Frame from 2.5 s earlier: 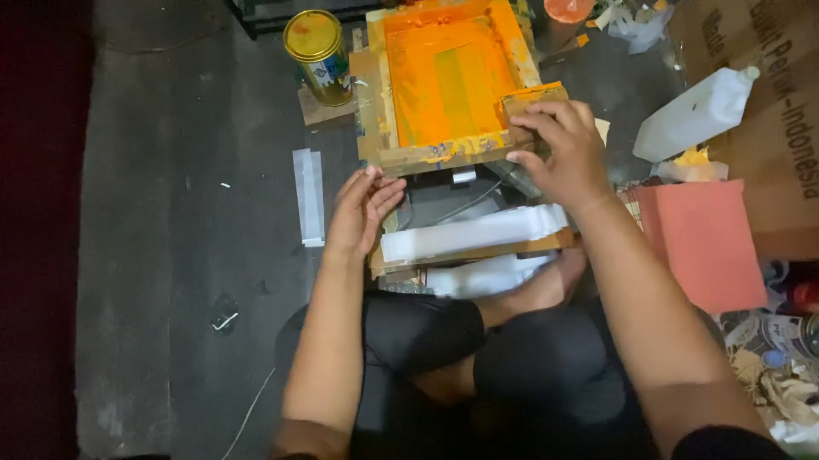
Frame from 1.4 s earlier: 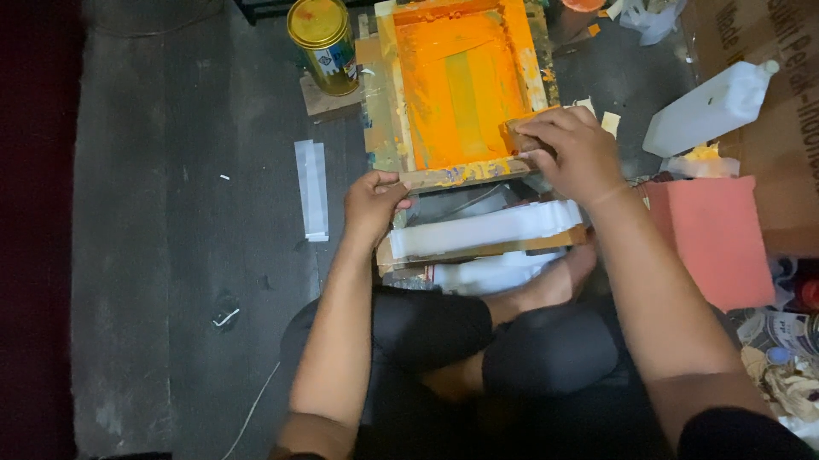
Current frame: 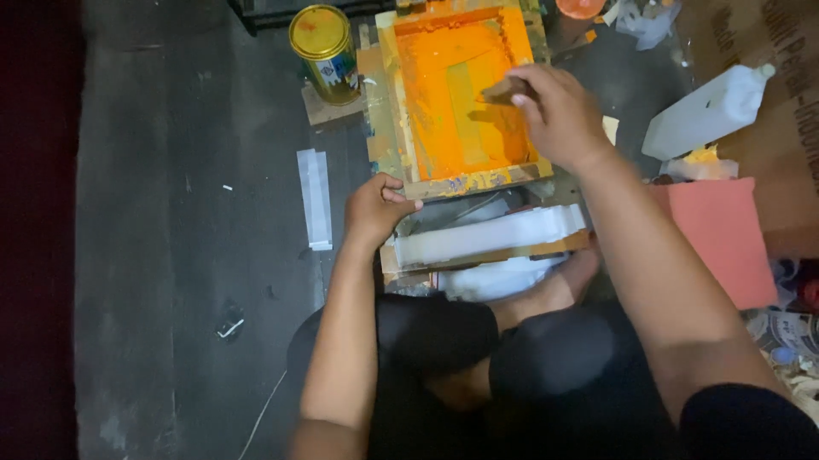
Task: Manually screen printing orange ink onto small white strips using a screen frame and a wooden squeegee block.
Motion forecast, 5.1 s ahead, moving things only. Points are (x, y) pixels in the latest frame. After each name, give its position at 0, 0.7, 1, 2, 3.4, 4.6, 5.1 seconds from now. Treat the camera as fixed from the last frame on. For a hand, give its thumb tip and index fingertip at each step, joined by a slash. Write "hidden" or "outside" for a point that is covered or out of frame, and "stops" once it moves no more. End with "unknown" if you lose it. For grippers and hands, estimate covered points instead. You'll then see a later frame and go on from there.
wooden squeegee block: (509, 89) (465, 89) (482, 160) (456, 75) (462, 56) (474, 111) (461, 80)
right hand: (522, 101)/(515, 72) (465, 96)/(452, 89) (475, 163)/(465, 157) (451, 76)/(439, 75) (465, 63)/(450, 56) (463, 116)/(463, 113) (450, 82)/(445, 78)

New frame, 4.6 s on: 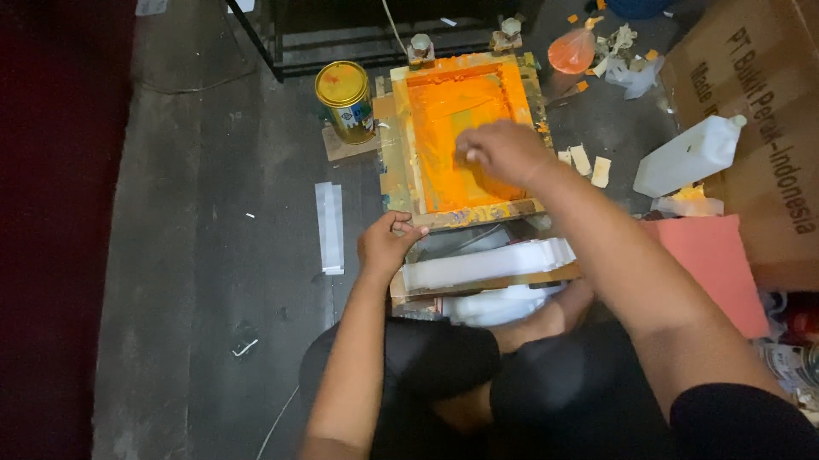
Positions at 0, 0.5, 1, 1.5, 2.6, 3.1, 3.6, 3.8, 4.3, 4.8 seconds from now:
wooden squeegee block: (479, 151) (467, 124) (480, 190) (474, 146) (481, 195) (471, 112) (473, 140) (476, 170) (476, 184) (470, 123)
right hand: (469, 155)/(469, 152) (457, 125)/(452, 122) (470, 197)/(464, 188) (466, 150)/(462, 147) (472, 204)/(476, 207) (464, 121)/(455, 114) (468, 150)/(465, 147) (468, 178)/(471, 179) (469, 184)/(459, 174) (464, 131)/(457, 120)

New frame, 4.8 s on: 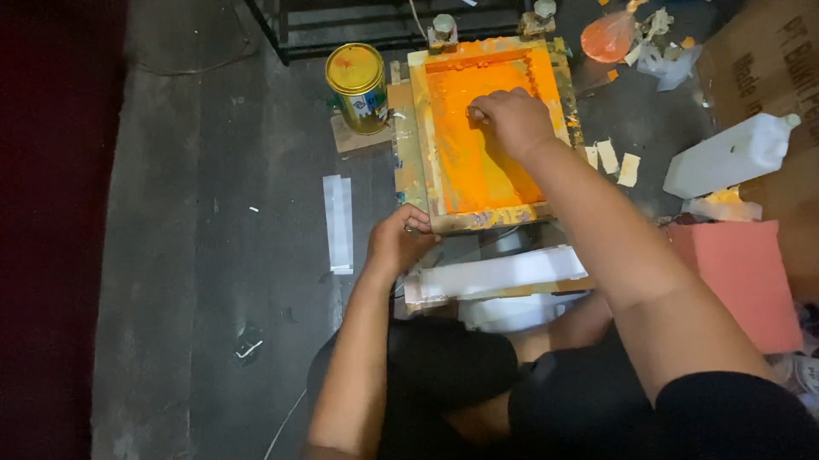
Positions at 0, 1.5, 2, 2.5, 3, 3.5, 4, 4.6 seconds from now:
wooden squeegee block: (491, 115) (491, 113) (500, 173) (502, 175) (495, 113) (499, 179) (501, 140) (497, 135)
right hand: (484, 123)/(477, 111) (491, 118)/(478, 117) (493, 181)/(486, 178) (496, 180)/(482, 171) (485, 118)/(476, 115) (491, 185)/(482, 179) (492, 143)/(486, 141) (491, 139)/(479, 135)

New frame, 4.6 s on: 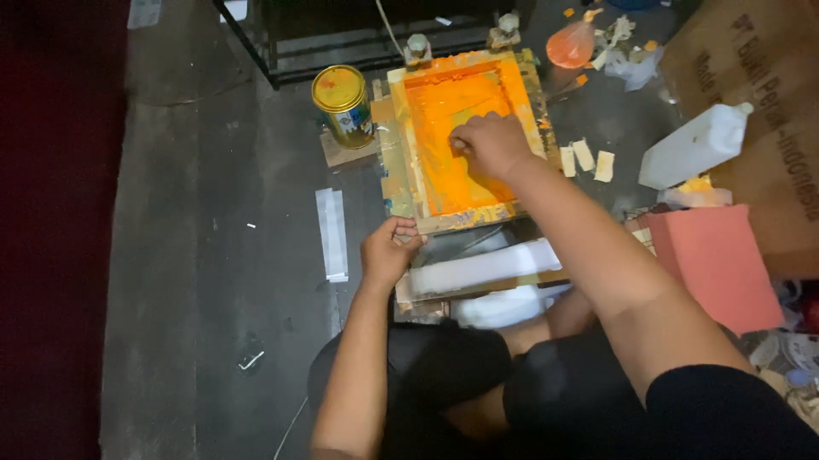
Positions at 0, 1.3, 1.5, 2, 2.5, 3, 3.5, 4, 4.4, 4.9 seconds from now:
wooden screen frame with orange ink: (467, 139) (466, 144) (468, 145) (467, 146) (464, 141) (464, 136) (463, 96) (460, 77) (458, 74) (455, 70)
wooden squeegee block: (473, 143) (536, 184) (539, 186) (536, 183) (540, 173) (545, 158) (548, 79) (536, 48) (532, 38) (529, 33)
translucent white strip: hidden hidden hidden hidden hidden (484, 249) (484, 249) (484, 249) (484, 249) (509, 166)
left hand: (421, 242)/(415, 226) (427, 237)/(411, 221) (427, 237)/(411, 222) (425, 239)/(415, 224) (425, 231)/(409, 216) (421, 222)/(401, 215) (417, 231)/(408, 222) (413, 230)/(408, 222) (476, 230)/(472, 206) (480, 222)/(476, 190)
right hand: (468, 148)/(457, 144) (538, 205)/(521, 187) (531, 218)/(523, 191) (520, 222)/(517, 192) (515, 214)/(521, 184) (515, 201)/(524, 163) (521, 127)/(528, 81) (522, 94)/(522, 45) (521, 84)/(523, 36) (522, 78)/(522, 30)

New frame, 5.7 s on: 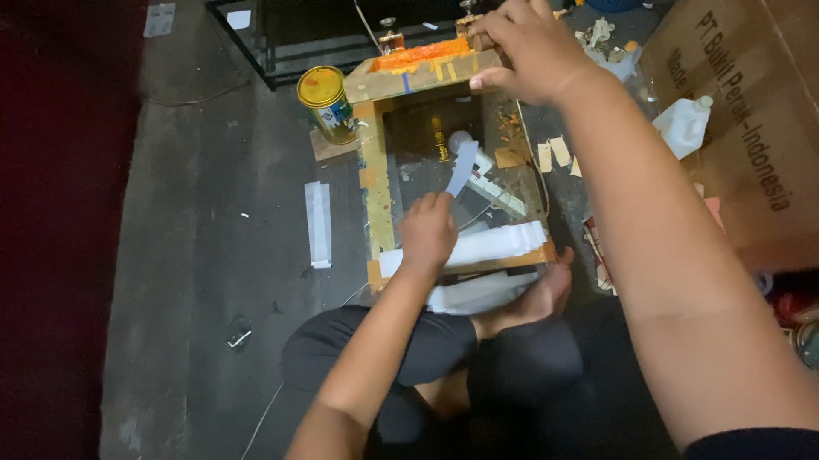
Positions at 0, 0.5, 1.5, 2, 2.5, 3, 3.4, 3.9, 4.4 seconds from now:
wooden screen frame with orange ink: (425, 69) (439, 99) (441, 126) stops
wooden squeegee block: (489, 36) (502, 110) (495, 164) (500, 171) stops
translucent white strip: (461, 171) (483, 284) (448, 205) (460, 215) (478, 211) (474, 216) (461, 218) (394, 245) (290, 229)
left hand: (445, 219)/(447, 198) (399, 265)/(415, 256) (396, 249)/(392, 236) (426, 228)/(420, 222) (431, 248)/(425, 245) (422, 253)/(419, 261) (396, 256)/(400, 255) (353, 278)/(344, 263) (306, 263)/(299, 247)
right hand: (479, 85)/(476, 26) (478, 154)/(478, 118) (477, 207)/(476, 180) (439, 237)/(440, 236) (471, 197)/(465, 198) (489, 176)/(484, 178) (494, 178)/(490, 173) (449, 209)/(446, 196) (343, 183)/(320, 180)

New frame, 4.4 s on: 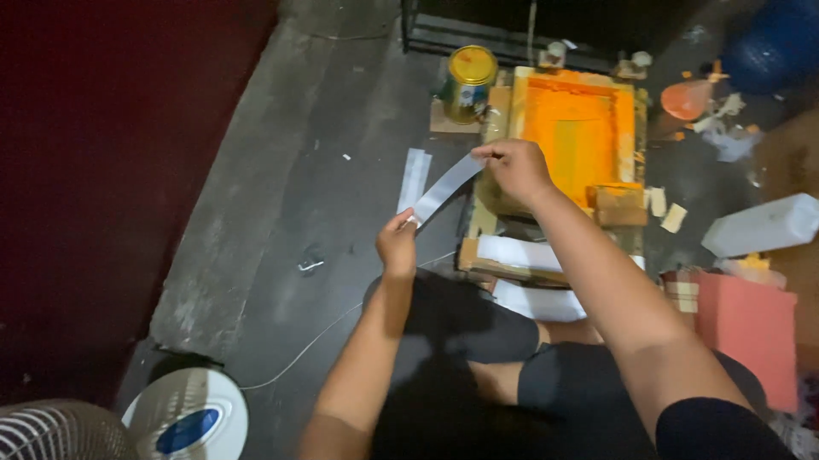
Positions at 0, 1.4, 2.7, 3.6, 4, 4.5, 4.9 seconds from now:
translucent white strip: (445, 188) (412, 196) (470, 204) stops
left hand: (413, 224)/(410, 208) (426, 225)/(409, 229) (525, 270)/(535, 249) (518, 265)/(528, 252) (517, 258)/(529, 249) (516, 261)/(528, 251) (523, 247)/(526, 241)
right hand: (491, 164)/(473, 154) (419, 187)/(406, 168) (617, 286)/(621, 261) (615, 282)/(614, 264) (619, 284)/(621, 266) (616, 287)/(619, 267) (620, 272)/(616, 269)

